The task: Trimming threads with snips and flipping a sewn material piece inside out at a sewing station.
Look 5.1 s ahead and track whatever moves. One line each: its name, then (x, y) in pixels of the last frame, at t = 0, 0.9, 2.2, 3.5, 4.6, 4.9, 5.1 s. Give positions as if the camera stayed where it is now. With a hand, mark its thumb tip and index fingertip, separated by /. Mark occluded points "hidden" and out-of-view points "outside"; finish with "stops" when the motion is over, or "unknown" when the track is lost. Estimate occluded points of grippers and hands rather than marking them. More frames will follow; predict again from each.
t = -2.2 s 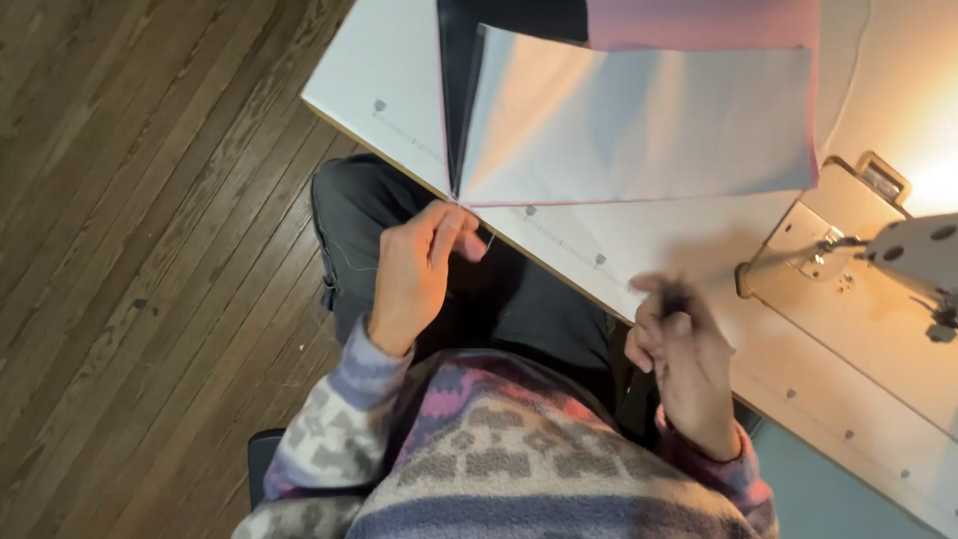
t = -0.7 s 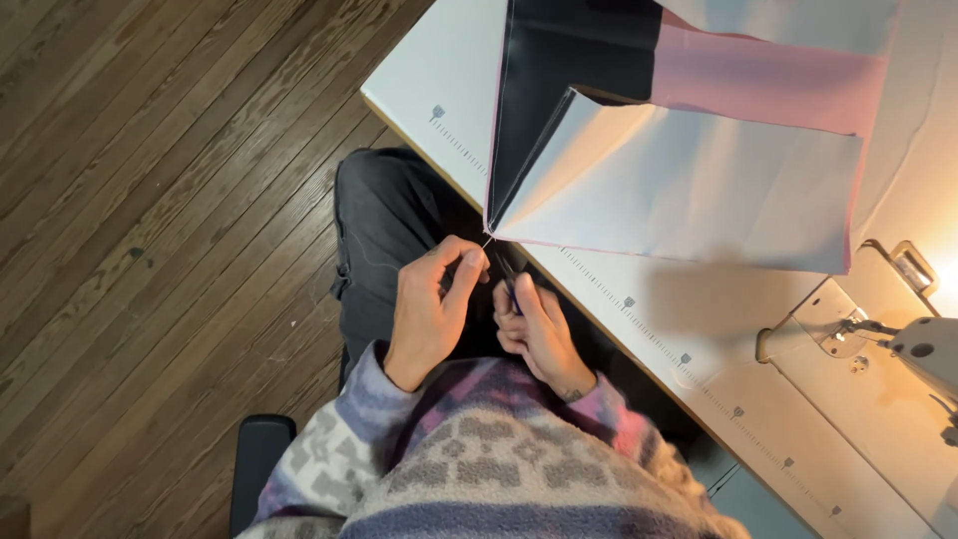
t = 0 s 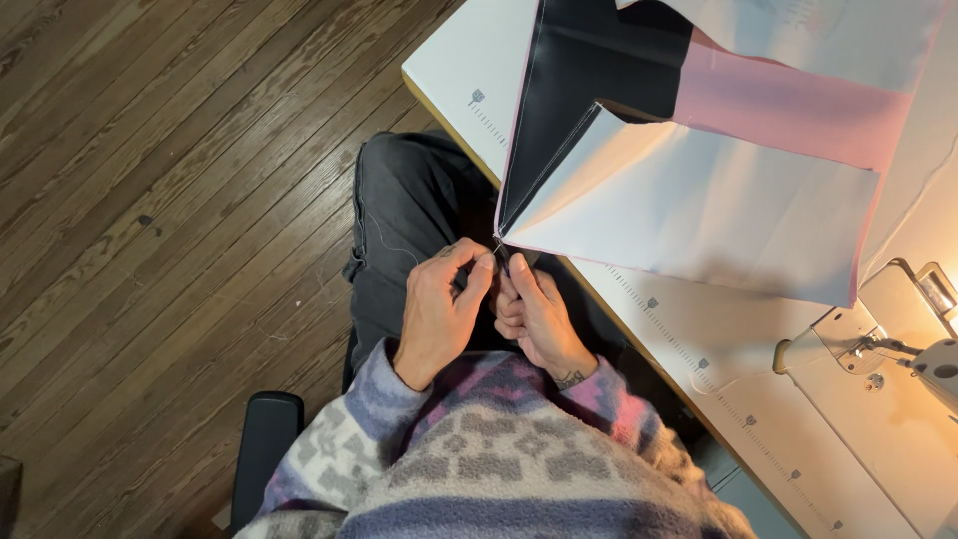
pink, white and black sewn fabric piece: (707, 127) (711, 106) (653, 110) (795, 194) (770, 154) (822, 175) (844, 186)
blue thread snips: (504, 264) (491, 263) hidden (728, 445) (814, 439) (786, 405) (762, 422)
left hand: (486, 259)/(485, 264) (433, 166)/(518, 155) (540, 99)/(606, 40) (715, 323)/(709, 317) (671, 365)/(703, 349) (673, 293)/(689, 288) (705, 314)/(721, 303)
right hand: (526, 255)/(522, 295) (511, 249)/(496, 296) outside/(751, 523) (714, 450)/(750, 439) (800, 421)/(814, 422) (762, 392)/(792, 388) (736, 416)/(773, 402)

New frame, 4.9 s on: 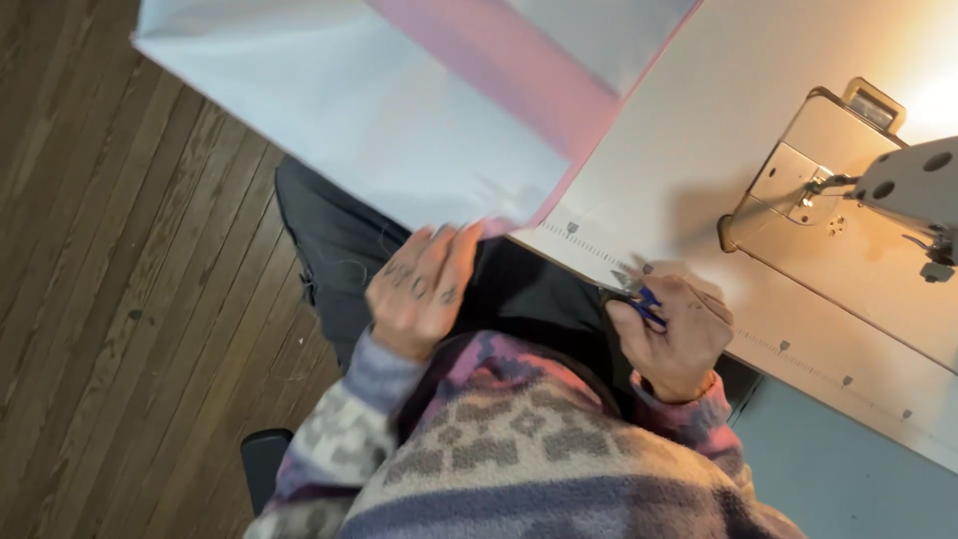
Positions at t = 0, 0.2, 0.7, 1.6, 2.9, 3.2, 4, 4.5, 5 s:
blue thread snips: (638, 299) (616, 322) (631, 288) (555, 280) (751, 270) (717, 270) (704, 288) (741, 275) (702, 261)
left hand: (461, 234)/(466, 224) (498, 243)/(499, 227) (483, 270)/(481, 235) (500, 265)/(493, 253) (228, 266)/(225, 258) (358, 282)/(375, 268) (374, 250)/(386, 249) (163, 290)/(155, 283) (283, 404)/(260, 395)
right hand: (610, 295)/(641, 279) (588, 329)/(625, 301) (601, 283)/(632, 256) (550, 281)/(574, 259) (733, 257)/(721, 288) (689, 273)/(694, 295) (661, 286)/(678, 294) (687, 275)/(696, 298) (656, 272)/(658, 282)

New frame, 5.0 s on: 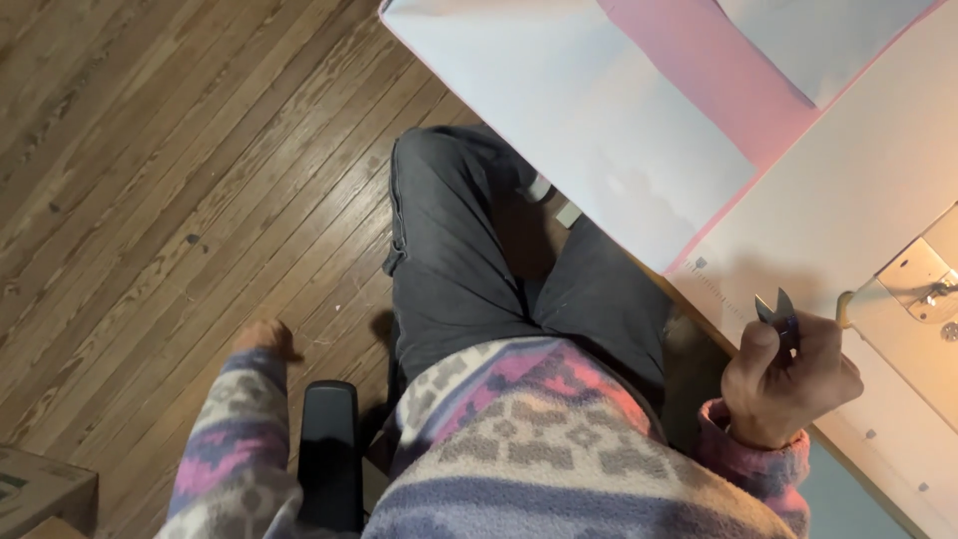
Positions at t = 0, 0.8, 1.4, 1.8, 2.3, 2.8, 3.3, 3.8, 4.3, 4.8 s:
pink, white and black sewn fabric piece: (659, 97) (659, 97) (659, 97) (902, 337) outside outside outside outside outside outside
blue thread snips: (783, 325) outside outside outside stops
left hand: (304, 353)/(281, 339) (340, 113)/(333, 102) outside outside outside outside outside outside outside outside
right hand: (782, 325)/(780, 335) outside outside outside outside outside outside outside outside (665, 465)/(687, 444)

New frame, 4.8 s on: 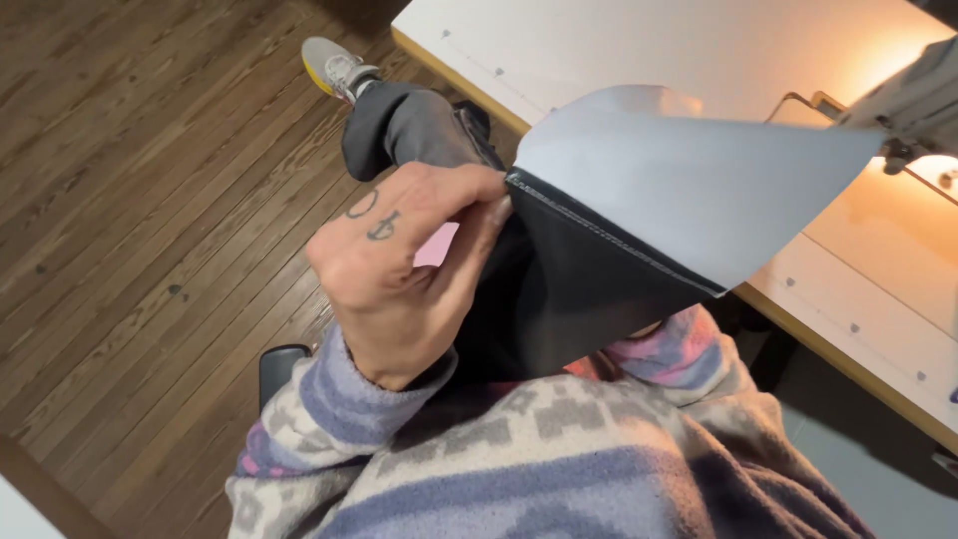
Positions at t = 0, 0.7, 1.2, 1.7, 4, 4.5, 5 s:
pink, white and black sewn fabric piece: (629, 232) (588, 167) (517, 204) (512, 186) (711, 255) (661, 371) (647, 371)
left hand: (496, 189)/(492, 174) (604, 257)/(486, 99) (442, 46)/(442, 34) (466, 65)/(448, 64) (525, 186)/(552, 131) (585, 409)/(631, 387) (604, 404)/(643, 370)
right hand: (557, 169)/(568, 146) (462, 132)/(473, 69) (508, 204)/(520, 175) (510, 253)/(519, 279) unknown

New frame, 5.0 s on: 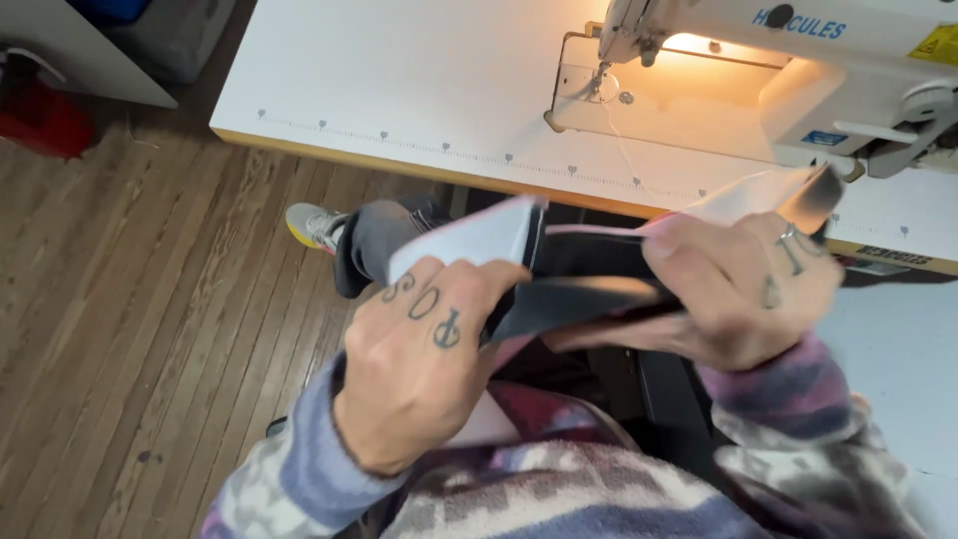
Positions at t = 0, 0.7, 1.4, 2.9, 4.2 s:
pink, white and black sewn fabric piece: (576, 284) (566, 291) (578, 293) (591, 313) (512, 355)
left hand: (518, 313)/(522, 269) (530, 262)/(547, 223) (511, 270)/(509, 227) (517, 387)/(488, 315) (603, 359)/(527, 333)
right hand: (586, 334)/(656, 257) (591, 248)/(584, 224) (590, 294)/(589, 312) (599, 322)/(602, 272) (546, 204)/(528, 241)

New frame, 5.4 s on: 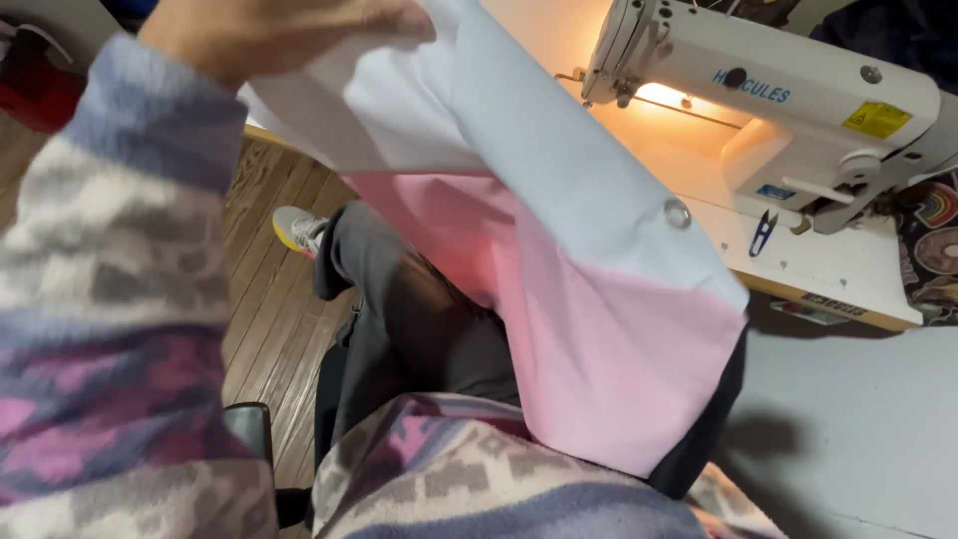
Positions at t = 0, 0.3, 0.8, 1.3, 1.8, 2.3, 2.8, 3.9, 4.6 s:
pink, white and black sewn fabric piece: (554, 255) (579, 259) (558, 247) (362, 199) (550, 245) (602, 297) (555, 292) (561, 325) (558, 316)
left hand: (405, 27)/(399, 2) (406, 31)/(423, 46) (229, 46)/(233, 47) (125, 96)/(126, 87) (464, 174)/(473, 42) (551, 206)/(508, 231) (628, 244)/(676, 159) (644, 330)/(655, 235) (660, 279)/(661, 200)
right hand: (584, 239)/(555, 251) (608, 252)/(577, 257) (633, 270)/(599, 267) (665, 265)/(621, 247) (662, 235)/(618, 208) (684, 200)/(644, 175) (673, 196)/(636, 176) (680, 191)/(630, 174) (685, 185)/(624, 168)

